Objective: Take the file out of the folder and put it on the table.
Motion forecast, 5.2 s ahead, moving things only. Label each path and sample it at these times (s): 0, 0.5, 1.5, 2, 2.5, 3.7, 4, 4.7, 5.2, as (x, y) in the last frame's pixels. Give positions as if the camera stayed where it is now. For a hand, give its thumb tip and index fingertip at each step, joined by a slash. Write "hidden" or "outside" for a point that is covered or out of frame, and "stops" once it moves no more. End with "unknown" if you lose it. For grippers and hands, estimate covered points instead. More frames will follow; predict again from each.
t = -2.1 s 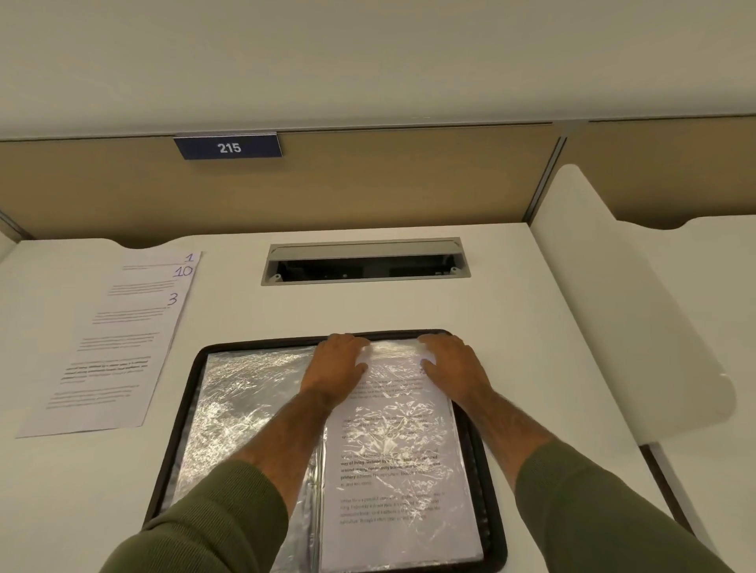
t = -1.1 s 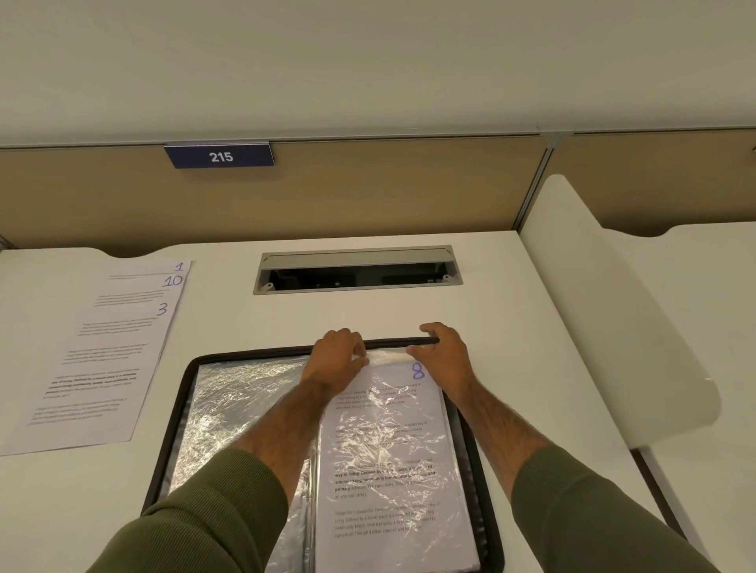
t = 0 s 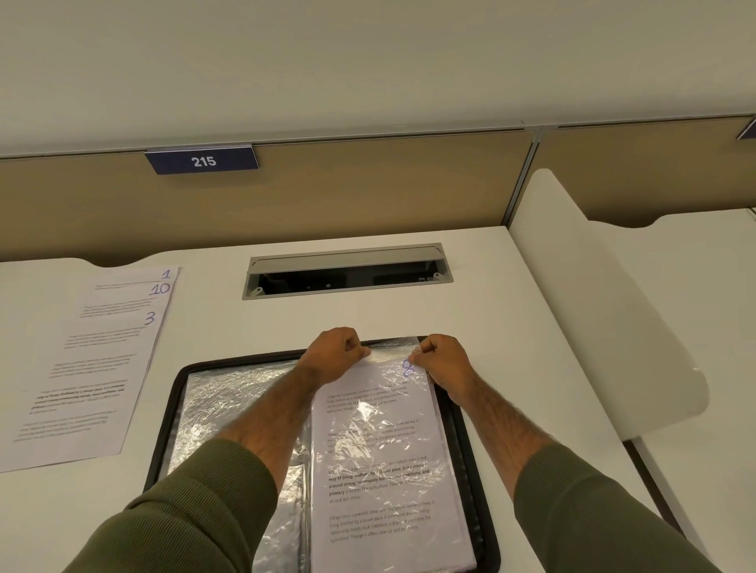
printed sheet numbered 8: (383, 457) (382, 455) (370, 344) (363, 284) (302, 259) (79, 407) (84, 408) (83, 405) (72, 408)
left hand: (366, 348)/(356, 356) (364, 366)/(367, 364) (344, 266)/(347, 264) (318, 293)/(304, 283) (245, 278)/(251, 282) (7, 405)/(6, 409) (8, 411)/(5, 416) (21, 405)/(27, 390) (138, 391)/(133, 365)
right hand: (412, 363)/(419, 362) (407, 357)/(412, 356) (413, 327)/(416, 331) (412, 281)/(410, 284) (354, 255)/(352, 259) (127, 397)/(123, 392) (128, 395)/(129, 389) (146, 388)/(138, 401) (256, 403)/(281, 385)

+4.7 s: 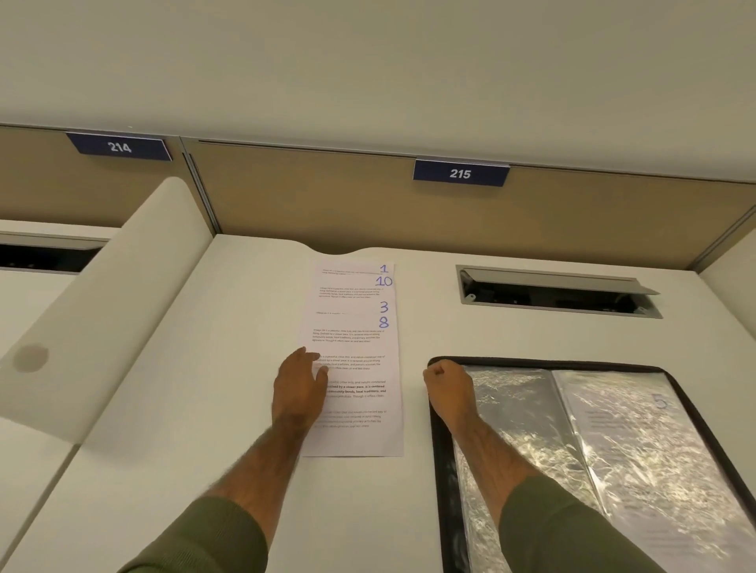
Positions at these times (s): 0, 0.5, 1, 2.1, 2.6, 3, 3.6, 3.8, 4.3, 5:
clear plastic sleeve: (635, 449) (635, 449) (635, 449) (635, 449) (635, 449) (645, 476) (652, 479) (658, 475) (645, 471) (518, 472)
left hand: (323, 369)/(317, 356) (448, 375)/(430, 349) (645, 450)/(600, 407) (709, 470)/(662, 423) (730, 466)/(672, 420) (694, 432)/(687, 394) (695, 383)/(693, 381) (695, 366)/(686, 357) (699, 404)/(673, 394) (515, 386)/(510, 391)
right hand: (436, 373)/(431, 383) (567, 405)/(572, 392) (699, 450)/(706, 412) (675, 426)/(671, 375) (690, 393)/(691, 374) (689, 412)/(680, 401) (704, 425)/(692, 403) (704, 433)/(698, 420) (712, 464)/(696, 433) (685, 450)/(656, 421)

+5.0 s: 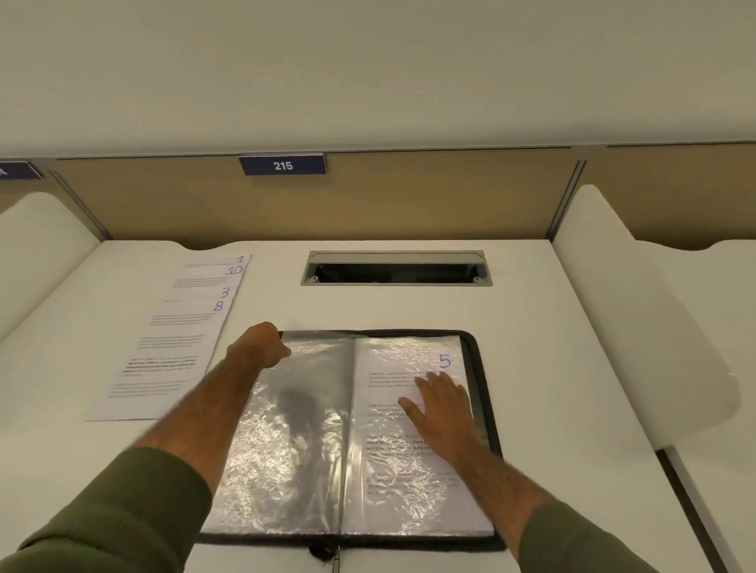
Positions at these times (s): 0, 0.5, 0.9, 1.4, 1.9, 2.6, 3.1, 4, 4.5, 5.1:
printed sheet numbered 5: (417, 436) (417, 436) (417, 436) (417, 436) (417, 436) (413, 424) (412, 429) (413, 430) (412, 360) (406, 279)
clear plastic sleeve: (283, 429) (286, 431) (285, 413) stops
clear plastic sleeve: (417, 430) (417, 430) (417, 430) (417, 430) (411, 425) (413, 418) (412, 420) (414, 420) (413, 411) (412, 411)
left hand: (284, 351)/(270, 355) (243, 358)/(242, 350) (359, 355)/(357, 330) (397, 348)/(399, 329) (401, 340)/(395, 338) (403, 338)/(401, 342) (403, 338)/(401, 344) (405, 356)/(406, 351) (398, 285)/(398, 290) (368, 263)/(336, 248)
right hand: (403, 397)/(417, 377) (418, 386)/(427, 358) (431, 370)/(440, 334) (445, 350)/(438, 327) (449, 335)/(449, 320) (449, 327)/(448, 327) (446, 327)/(447, 330) (443, 326)/(445, 331) (446, 310)/(450, 318) (448, 279)/(446, 287)

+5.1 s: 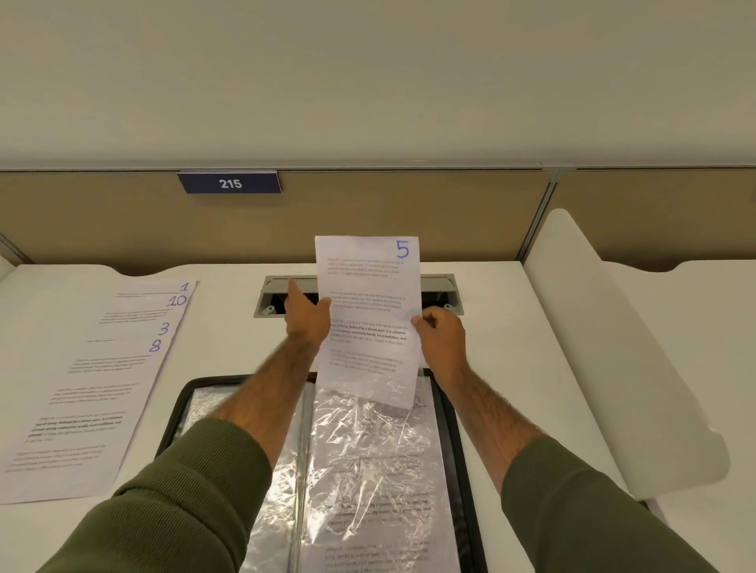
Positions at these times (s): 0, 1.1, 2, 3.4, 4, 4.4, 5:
printed sheet numbered 5: (369, 321) (143, 395) (70, 444) (63, 443) stops
clear plastic sleeve: (376, 479) (376, 479) (376, 479) (376, 479) (376, 479) (376, 479) (380, 494)
left hand: (327, 300)/(290, 282) (68, 407)/(74, 419) outside (134, 439)/(124, 402) (356, 487)/(333, 438) (424, 515)/(387, 453) (427, 512)/(390, 451)
right hand: (416, 319)/(414, 328) (199, 382)/(192, 384) (134, 430)/(145, 410) (231, 460)/(269, 434) (408, 450)/(427, 413) (419, 436)/(431, 385) (405, 411)/(413, 368)

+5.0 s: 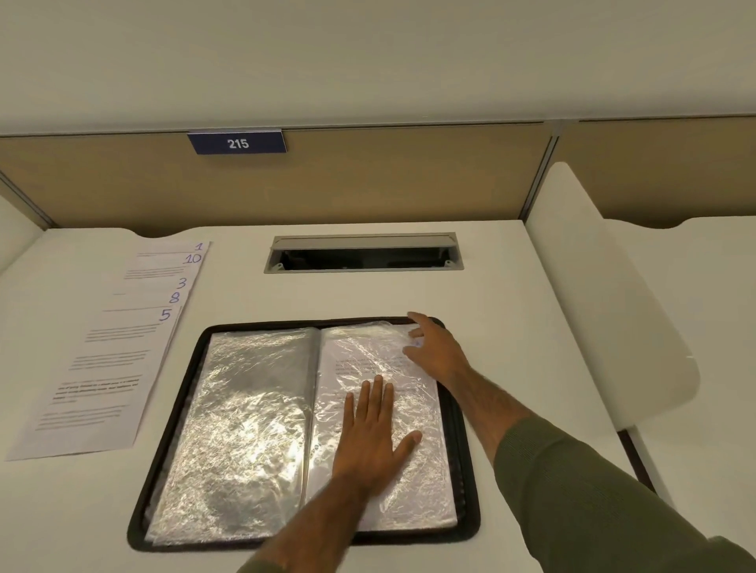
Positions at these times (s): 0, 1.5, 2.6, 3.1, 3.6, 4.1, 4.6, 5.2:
clear plastic sleeve: (380, 421) (307, 421) (238, 430) (245, 414) stops
left hand: (420, 430)/(389, 382) (241, 393)/(255, 395) (224, 429)/(214, 382) (242, 410)/(221, 372) (360, 373)/(354, 330) (367, 334)/(368, 315) (381, 322)/(371, 331) (378, 337)/(377, 334)
right hand: (403, 349)/(412, 312) (332, 312)/(346, 340) (371, 359)/(385, 382) (388, 362)/(406, 344) (414, 345)/(424, 317) (419, 328)/(423, 329) (418, 321)/(424, 323) (411, 319)/(417, 321)

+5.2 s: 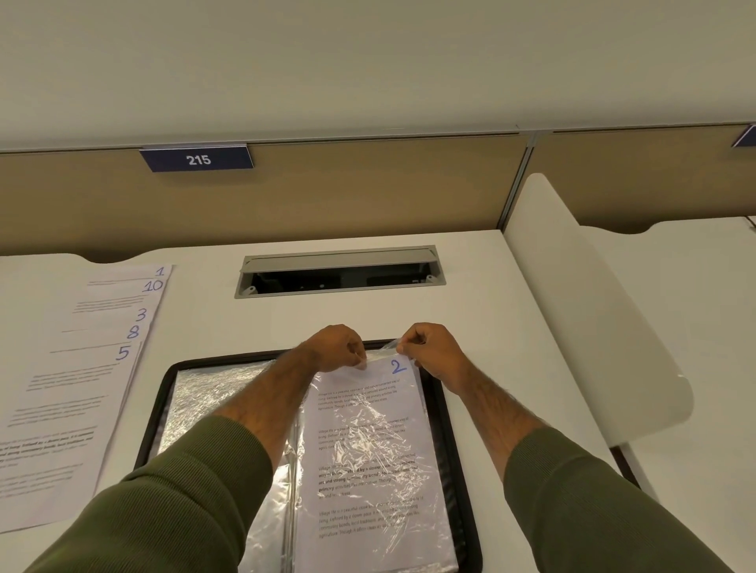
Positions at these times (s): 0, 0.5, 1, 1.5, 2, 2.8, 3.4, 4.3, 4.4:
printed sheet numbered 2: (370, 461) (370, 461) (368, 440) (361, 351) (353, 305) (230, 294) (48, 438) (36, 470) (33, 472)
left hand: (363, 366)/(361, 362) (360, 369)/(363, 360) (359, 353)/(358, 352) (339, 276)/(343, 281) (295, 308)/(294, 298) (162, 304)/(171, 303) outside outside outside
right hand: (398, 346)/(404, 348) (396, 345)/(402, 347) (401, 326)/(408, 337) (402, 327)/(406, 333) (405, 297)/(402, 301) (300, 279)/(296, 281) (120, 410)/(113, 413) (97, 447)/(90, 454) (93, 444)/(91, 451)

